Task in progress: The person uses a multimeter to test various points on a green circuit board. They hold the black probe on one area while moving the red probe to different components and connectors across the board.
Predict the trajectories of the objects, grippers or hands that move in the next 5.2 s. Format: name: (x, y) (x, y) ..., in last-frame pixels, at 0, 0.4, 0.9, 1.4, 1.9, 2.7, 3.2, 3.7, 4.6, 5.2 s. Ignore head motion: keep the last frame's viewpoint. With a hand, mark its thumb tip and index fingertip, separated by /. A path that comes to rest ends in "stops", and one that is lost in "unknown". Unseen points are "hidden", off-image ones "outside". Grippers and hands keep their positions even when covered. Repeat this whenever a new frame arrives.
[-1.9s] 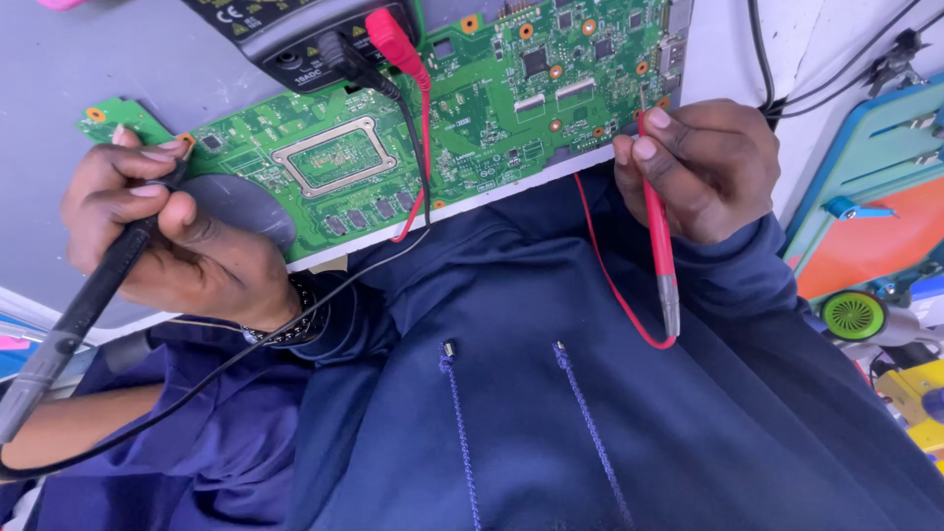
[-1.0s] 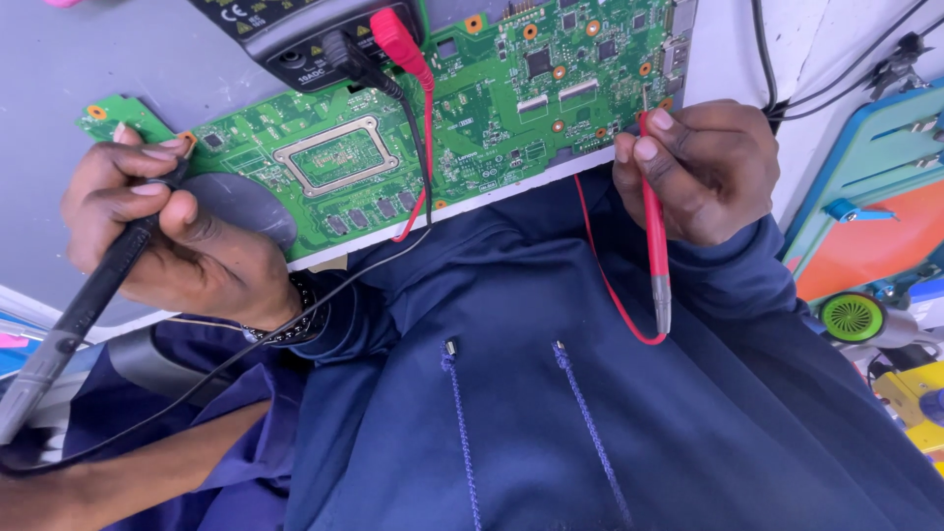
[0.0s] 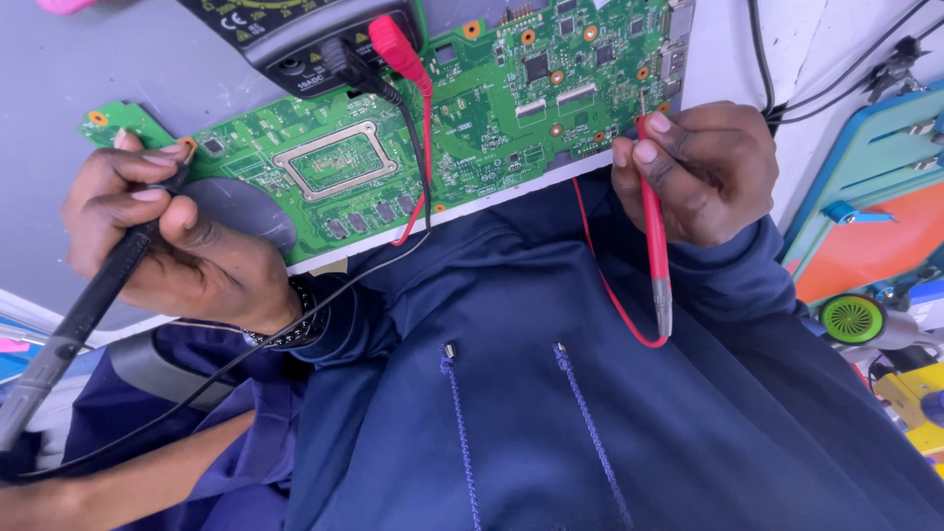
red multimeter probe: (653, 226) (656, 225) (683, 225) (745, 183) (764, 210) (756, 216) (761, 206) (750, 203) (715, 216) (745, 208)
black multimeter probe: (96, 294) (96, 294) (100, 296) (118, 317) (124, 313) (131, 316) (127, 313) stops
left hand: (164, 218)/(152, 201) (162, 215)/(149, 201) (174, 221)/(155, 201) (193, 244)/(181, 216) (198, 246)/(184, 214) (203, 247)/(189, 218) (199, 239)/(175, 216) stops
right hand: (626, 143)/(644, 150) (627, 141)/(647, 150) (644, 145)/(670, 151) (690, 125)/(733, 126) (685, 138)/(726, 152) (686, 133)/(723, 154) (688, 143)/(721, 146) (684, 133)/(717, 148) (661, 144)/(691, 169) (683, 142)/(712, 158)

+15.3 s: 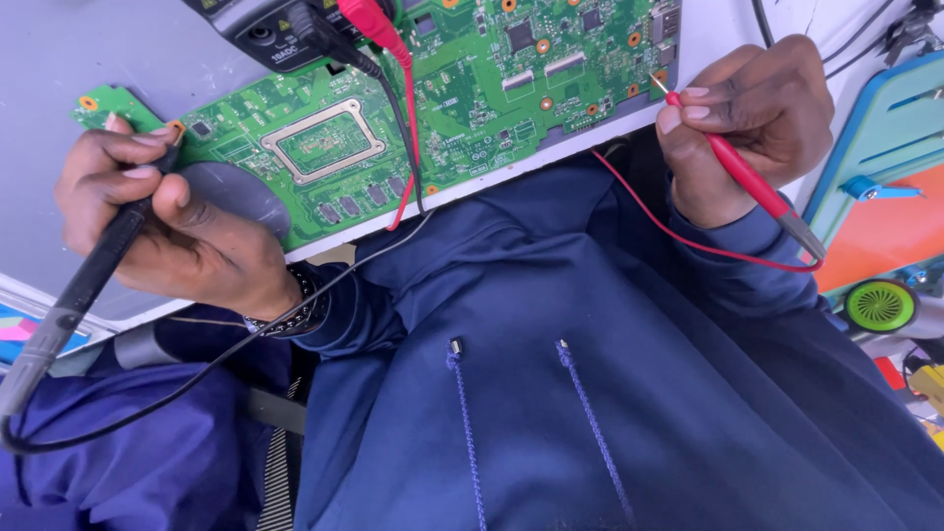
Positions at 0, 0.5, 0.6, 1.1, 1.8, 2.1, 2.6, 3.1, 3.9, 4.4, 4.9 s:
red multimeter probe: (742, 173) (742, 173) (741, 174) (744, 174) (745, 173) (746, 171) (741, 176) (729, 167) (746, 159) (773, 156) (786, 149)
black multimeter probe: (86, 271) (88, 275) (87, 274) (90, 276) (93, 275) (96, 275) (95, 274) (94, 277) (104, 264) (42, 266) (57, 279)
left hand: (158, 194)/(144, 182) (157, 194)/(143, 182) (159, 197)/(145, 185) (161, 194)/(146, 182) (162, 197)/(148, 185) (165, 198)/(151, 186) (167, 196)/(152, 184) (164, 200)/(151, 185) (150, 212)/(160, 186) (113, 229)/(108, 197) (119, 242)/(140, 191)
right hand: (666, 100)/(704, 119) (665, 101)/(705, 120) (662, 102)/(708, 122) (668, 102)/(707, 119) (668, 101)/(703, 116) (672, 101)/(708, 118) (663, 107)/(700, 122) (656, 100)/(694, 114) (680, 94)/(728, 102) (720, 100)/(734, 89) (727, 96)/(747, 90)

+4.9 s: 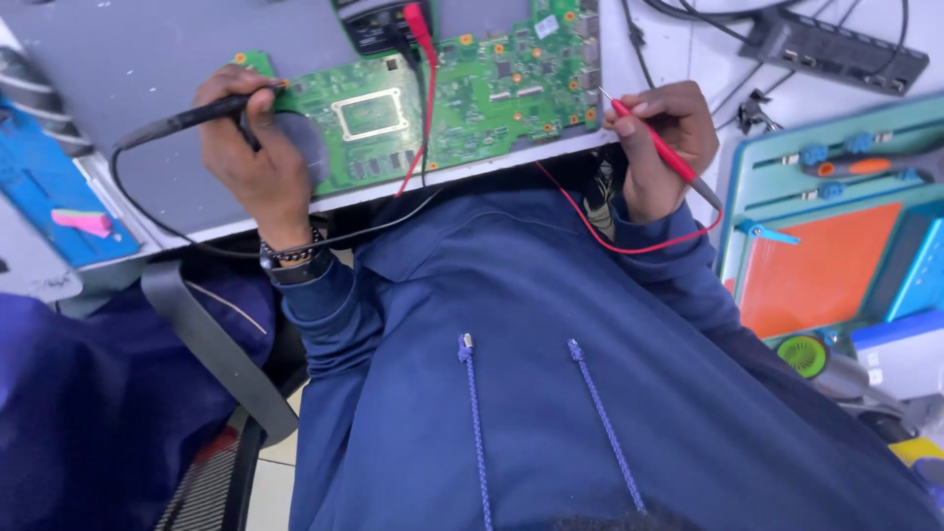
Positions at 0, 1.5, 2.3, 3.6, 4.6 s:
red multimeter probe: (664, 150) (672, 118) (669, 116) (651, 143) (654, 126)
black multimeter probe: (202, 114) (216, 85) stops
left hand: (251, 95)/(262, 89) (264, 62)/(253, 79) stops
right hand: (623, 110)/(639, 114) (618, 95)/(623, 104) (615, 92)/(619, 99) (608, 112)/(615, 117) (610, 103)/(620, 111)

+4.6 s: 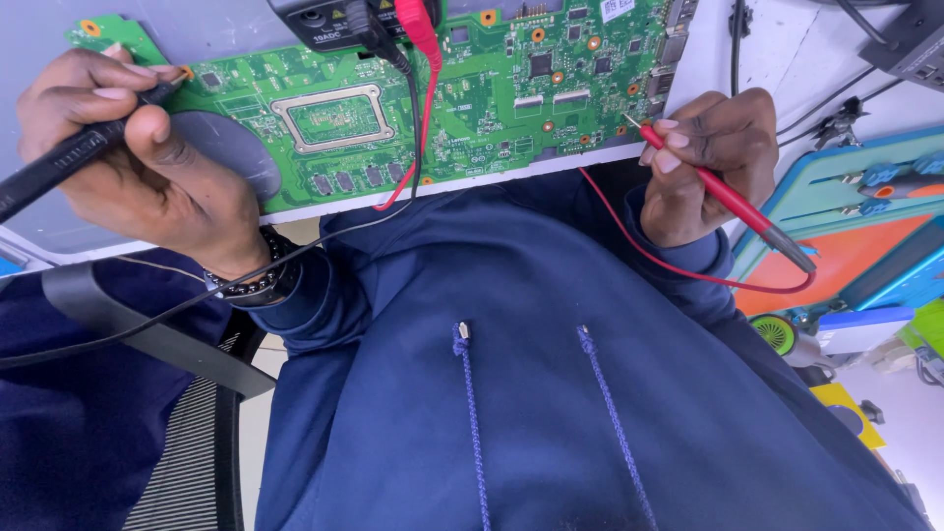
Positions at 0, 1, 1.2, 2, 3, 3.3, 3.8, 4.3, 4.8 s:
left hand: (137, 123)/(127, 104) (136, 124)/(128, 103) (136, 123)/(128, 94) (136, 123)/(125, 98) (137, 124)/(129, 103) (138, 126)/(136, 98) (142, 129)/(134, 93) (140, 126)/(152, 90) (148, 130)/(147, 91)

